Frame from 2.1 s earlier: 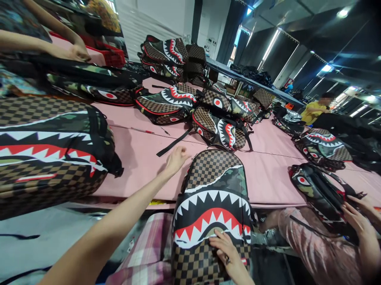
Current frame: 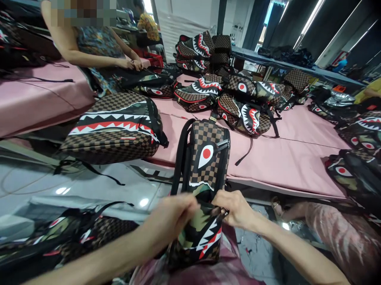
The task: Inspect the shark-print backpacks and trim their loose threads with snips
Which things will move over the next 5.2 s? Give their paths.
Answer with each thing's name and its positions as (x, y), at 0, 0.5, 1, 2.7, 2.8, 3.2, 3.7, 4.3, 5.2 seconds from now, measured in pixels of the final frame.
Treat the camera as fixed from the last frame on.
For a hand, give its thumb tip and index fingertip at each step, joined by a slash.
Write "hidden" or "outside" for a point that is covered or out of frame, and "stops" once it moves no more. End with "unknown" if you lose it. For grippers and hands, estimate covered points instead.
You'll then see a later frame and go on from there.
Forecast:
checkered shark-print backpack: (201, 194) (201, 183) (202, 178) hidden hidden hidden hidden (208, 199) (204, 198)
small thread snips: hidden (204, 247) hidden (237, 176) (236, 178) (232, 182) (229, 187) (225, 192) (221, 201)
left hand: (201, 200)/(198, 209) (197, 219)/(192, 216) unknown
right hand: (215, 209)/(212, 213) (207, 226)/(205, 225) (206, 223)/(200, 220) (228, 175)/(227, 181) (210, 176)/(208, 183) (228, 185)/(221, 185) unknown

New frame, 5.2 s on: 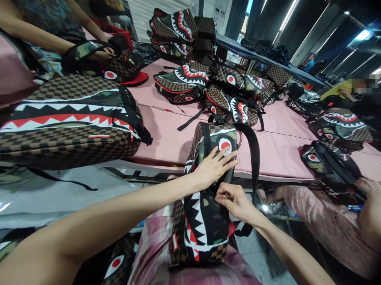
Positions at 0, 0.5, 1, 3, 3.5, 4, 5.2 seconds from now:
checkered shark-print backpack: (207, 194) (216, 188) (215, 179) (231, 132) (225, 138) (223, 133) (233, 128)
small thread snips: (226, 196) (228, 228) (226, 242) (279, 130) (292, 115) (295, 104) (304, 87)
left hand: (219, 170)/(239, 160) (213, 201)/(212, 229) (215, 214)/(207, 212) unknown
right hand: (218, 197)/(222, 202) (223, 215)/(217, 218) (230, 223)/(220, 217) (268, 128)/(269, 120) (294, 115)/(286, 111) (288, 101)/(284, 107) (293, 71)/(277, 86)

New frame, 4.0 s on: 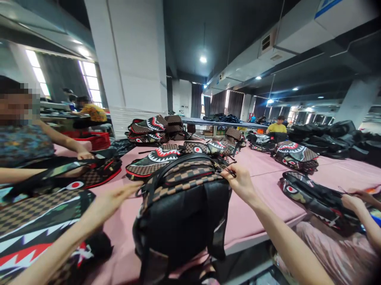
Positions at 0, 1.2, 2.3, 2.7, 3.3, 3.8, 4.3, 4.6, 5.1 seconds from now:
checkered shark-print backpack: (185, 218) (186, 215) (194, 225) (201, 209) (201, 214) (197, 213) (194, 223) (191, 231) outside
small thread snips: (230, 171) (224, 167) (244, 176) (251, 180) (253, 182) (238, 188) (245, 183) (243, 201) (234, 185)
left hand: (135, 189)/(138, 192) (209, 196)/(201, 183) (217, 239)/(203, 227) (209, 195)/(199, 197) (207, 192)/(198, 193) (166, 185)/(159, 201) (194, 211)/(191, 222) (193, 223)/(195, 225) (184, 191)/(191, 190)
right hand: (225, 171)/(225, 174) (212, 163)/(210, 170) (190, 164)/(199, 173) (239, 180)/(231, 182) (236, 184)/(234, 184) (229, 188)/(226, 179) (238, 183)/(235, 173) (231, 203)/(229, 197) (221, 187)/(220, 191)

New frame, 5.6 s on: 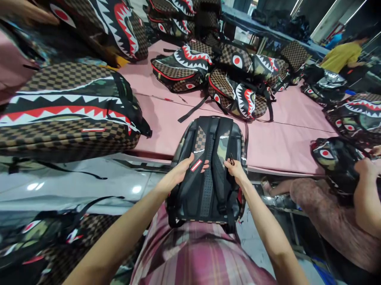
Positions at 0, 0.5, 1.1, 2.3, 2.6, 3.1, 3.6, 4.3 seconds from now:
checkered shark-print backpack: (207, 173) (208, 171) (210, 170) (211, 170) (211, 171) (211, 172) (213, 164) (219, 142)
small thread snips: (231, 162) (232, 162) (236, 173) (241, 173) (232, 178) (249, 174) (249, 141) (251, 137)
left hand: (196, 153)/(206, 160) (189, 156)/(204, 162) (196, 168)/(196, 166) (224, 173)/(222, 178) (225, 173)/(223, 178) (211, 158)/(213, 165) (201, 117)/(201, 119) (242, 106)/(241, 111)
right hand: (224, 162)/(230, 166) (225, 161)/(230, 165) (228, 171)/(231, 175) (235, 176)/(237, 168) (233, 181)/(233, 177) (242, 176)/(243, 171) (241, 139)/(242, 139) (247, 137)/(248, 140)

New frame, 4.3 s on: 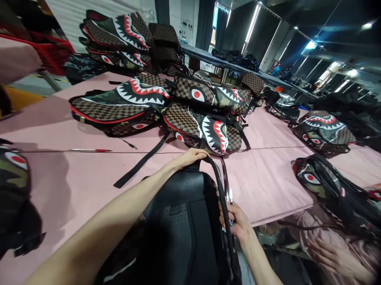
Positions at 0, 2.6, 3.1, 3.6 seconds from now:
checkered shark-print backpack: (176, 234) outside outside outside
small thread snips: (230, 199) (240, 202) (242, 204) (244, 206)
right hand: (224, 203)/(227, 204) (234, 204)/(225, 208) unknown

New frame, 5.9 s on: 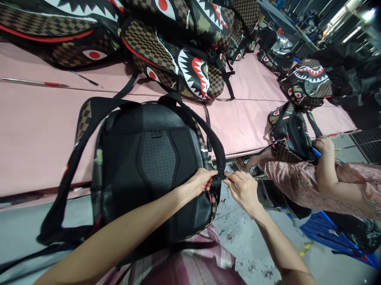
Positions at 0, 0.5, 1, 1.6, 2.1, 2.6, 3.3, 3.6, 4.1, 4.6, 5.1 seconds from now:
checkered shark-print backpack: (152, 174) (152, 174) (151, 181) (153, 187) (158, 186) (162, 189) (156, 187) (156, 188) (161, 190) (159, 187) (157, 189)
small thread snips: (225, 178) (223, 178) (252, 163) (170, 128) (185, 167) (189, 180) (162, 161) (160, 157) (164, 160) (158, 160) (164, 145)
right hand: (225, 179)/(225, 176) (224, 179)/(224, 176) (236, 163)/(232, 164) (169, 131)/(174, 137) (183, 157)/(178, 162) (192, 170)/(177, 169) (165, 160)/(166, 160) (154, 153)/(160, 156) (167, 160)/(170, 160) (160, 163)/(163, 161) (158, 138)/(162, 144)

